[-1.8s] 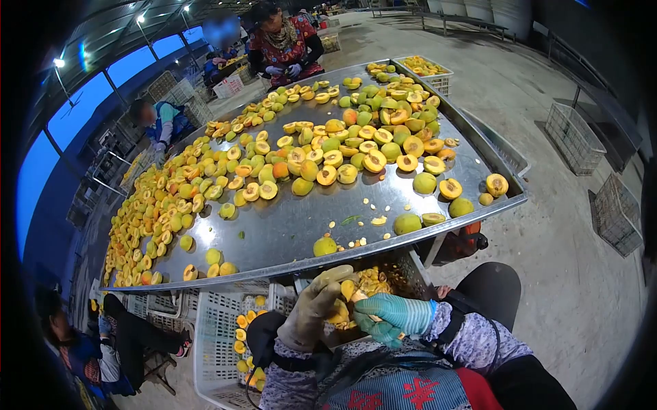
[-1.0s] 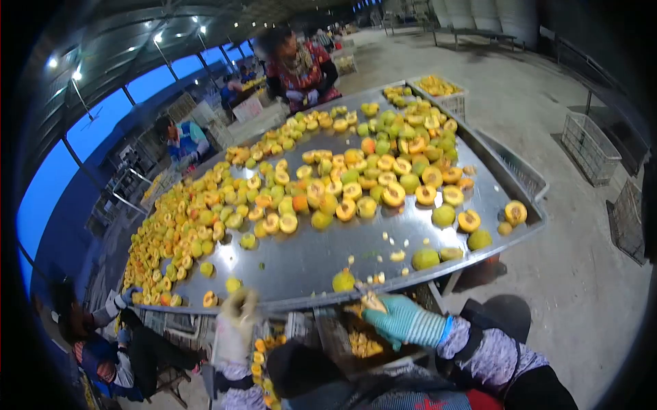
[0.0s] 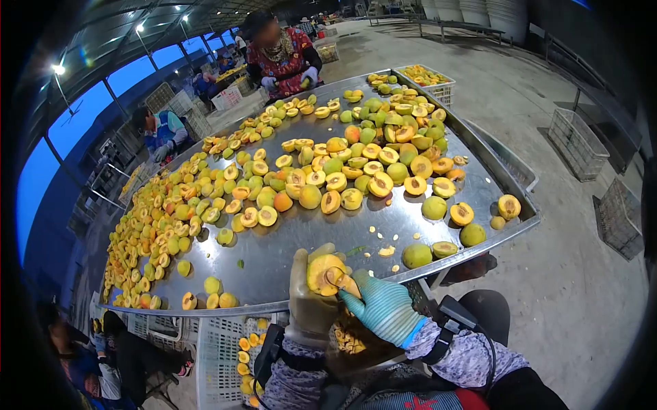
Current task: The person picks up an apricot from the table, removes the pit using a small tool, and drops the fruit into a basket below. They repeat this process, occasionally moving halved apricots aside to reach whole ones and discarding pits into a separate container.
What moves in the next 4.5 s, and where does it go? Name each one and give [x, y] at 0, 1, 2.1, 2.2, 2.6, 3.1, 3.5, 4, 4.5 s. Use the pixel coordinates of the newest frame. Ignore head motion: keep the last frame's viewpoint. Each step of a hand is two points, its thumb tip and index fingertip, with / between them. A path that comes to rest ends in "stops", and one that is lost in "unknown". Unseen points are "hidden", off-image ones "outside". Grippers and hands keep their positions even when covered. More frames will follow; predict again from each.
wooden-handled pitting tool: [346, 283] [345, 308] [365, 305] [359, 293] [360, 302] [353, 302] [348, 306] [353, 319] [355, 297]
yellow-green apricot half: [325, 274] [330, 287] [328, 276] [337, 279] [332, 281] [333, 280] [335, 288] [343, 301] [345, 281]
left hand: [343, 275]/[322, 251] [302, 265]/[338, 273] [301, 262]/[327, 250] [312, 265]/[339, 255] [307, 267]/[333, 255] [312, 263]/[335, 255] [301, 266]/[332, 264] [312, 269]/[347, 282] [319, 266]/[346, 259]
right hand: [342, 293]/[355, 284] [334, 317]/[338, 307] [359, 314]/[368, 299] [348, 309]/[356, 289] [351, 317]/[355, 302] [341, 313]/[349, 303] [341, 312]/[348, 311] [343, 327]/[347, 339] [344, 306]/[351, 288]

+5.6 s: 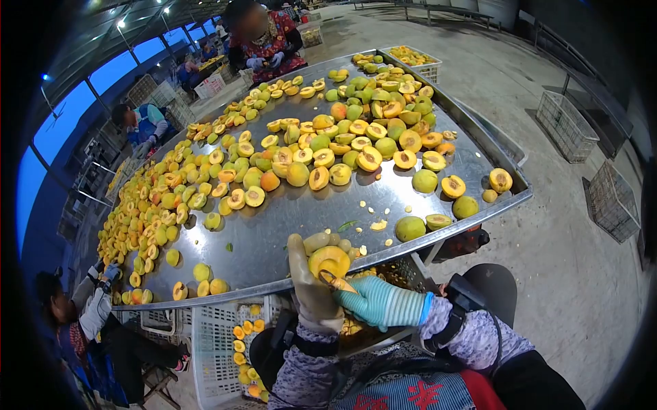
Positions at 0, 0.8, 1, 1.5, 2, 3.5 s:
wooden-handled pitting tool: [340, 284] [355, 302] [362, 289] [360, 263] [349, 268] [355, 286]
golden apricot half: [297, 174] [297, 174] [297, 174] [310, 218] [332, 253] [351, 272]
left hand: [291, 242]/[326, 239] [249, 222]/[239, 208] [305, 178]/[295, 161] [301, 202]/[315, 203] [315, 235]/[328, 230] [326, 237]/[357, 253]
right hand: [337, 294]/[343, 300] [357, 312]/[367, 299] [362, 300]/[371, 287] [356, 273]/[360, 261] [344, 277]/[349, 266] [351, 299]/[351, 317]

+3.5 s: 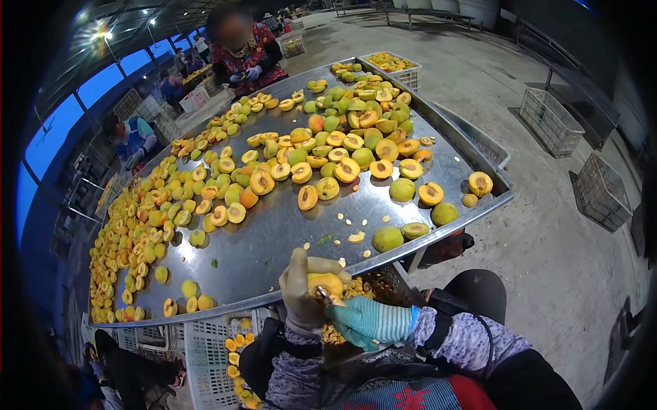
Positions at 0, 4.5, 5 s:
wooden-handled pitting tool: [333, 299] [359, 284] [346, 267]
golden apricot half: [325, 286] [252, 321] hidden
left hand: [298, 254]/[331, 268] [236, 314]/[237, 293] [254, 232]/[242, 224]
right hand: [328, 312]/[331, 329] [356, 294]/[370, 292] [344, 280]/[360, 272]

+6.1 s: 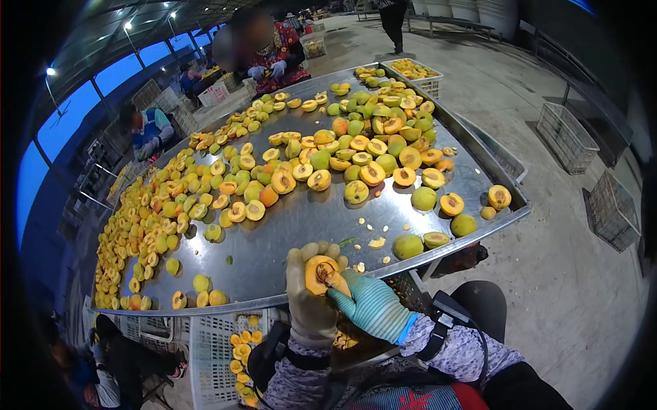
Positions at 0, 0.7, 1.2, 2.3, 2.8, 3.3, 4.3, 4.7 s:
wooden-handled pitting tool: [337, 282] [341, 294] [343, 301] hidden hidden hidden hidden hidden
orange apricot half: [321, 274] [326, 280] [326, 285] hidden hidden [380, 369] hidden hidden
left hand: [290, 256]/[314, 248] [294, 257]/[329, 261] [292, 259]/[330, 265] unknown
right hand: [330, 292]/[340, 283] [333, 307]/[339, 304] [334, 308]/[341, 318] unknown

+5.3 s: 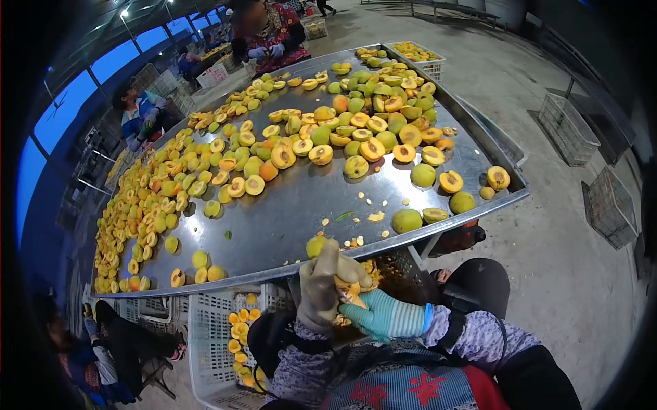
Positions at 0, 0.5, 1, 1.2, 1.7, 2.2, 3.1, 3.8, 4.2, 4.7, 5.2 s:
wooden-handled pitting tool: [352, 299] [351, 297] [350, 280] [345, 294] [349, 302] [376, 281] [339, 250] [342, 264] [341, 265] [341, 273] [370, 270]
orange apricot half: [346, 284] [338, 284] [341, 271] [335, 278] [331, 280] [359, 267] [312, 242] [329, 255] [328, 254] [332, 261] [364, 254]
left hand: [357, 299]/[342, 245] [307, 268]/[342, 261] [307, 254]/[344, 248] [308, 259]/[341, 257] [307, 280]/[324, 248] [358, 267]/[354, 249] [275, 221]/[312, 213] [300, 233]/[334, 235] [292, 236]/[326, 231] [297, 235]/[332, 244] [338, 222]/[368, 238]
right hand: [343, 310]/[340, 317] [339, 307]/[341, 308] [345, 295]/[351, 318] [339, 305]/[348, 326] [338, 310]/[340, 326] [365, 287]/[370, 285] [332, 262]/[348, 254] [335, 272]/[347, 267] [333, 274]/[344, 272] [333, 281]/[338, 283] [359, 273]/[356, 284]

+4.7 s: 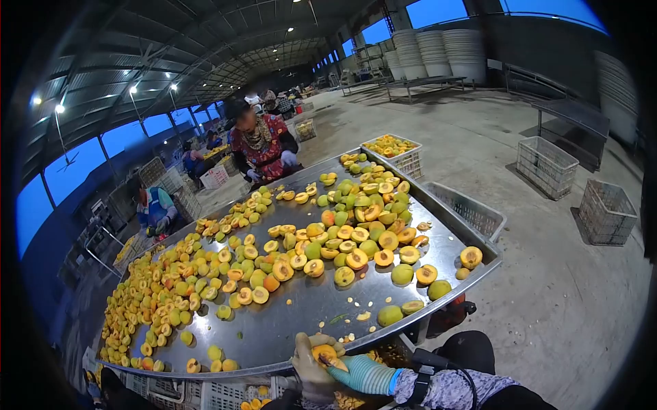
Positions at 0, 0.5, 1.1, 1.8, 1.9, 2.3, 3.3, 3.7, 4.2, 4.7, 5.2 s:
wooden-handled pitting tool: [335, 363] [356, 358] [361, 356] [359, 370] [357, 369] [377, 347] [381, 352] [352, 331] [330, 352] [332, 364] [339, 369]
orange apricot half: [323, 354] [347, 347] [349, 347] [351, 358] [348, 358] [258, 385] hidden hidden hidden hidden hidden
red-blushed apricot half: [357, 259] [357, 259] [357, 259] [357, 259] [357, 259] [357, 259] [358, 264] [336, 325] [313, 343] [313, 348] [326, 351]
left hand: [294, 336]/[323, 342] [324, 326]/[350, 335] [322, 331]/[348, 330] [335, 334]/[358, 348] [337, 335]/[360, 350] [243, 373]/[253, 365] [360, 269]/[351, 254] [332, 319]/[331, 307] [285, 331]/[306, 325] [284, 334]/[313, 335] [304, 331]/[329, 342]
right hand: [327, 369]/[334, 371] [346, 361]/[347, 370] [353, 361]/[356, 366] [351, 375]/[359, 378] [352, 376]/[359, 385] [377, 355]/[388, 349] [382, 355]/[391, 351] [354, 341]/[363, 336] [329, 359]/[337, 353] [328, 371]/[336, 365] [332, 373]/[340, 378]

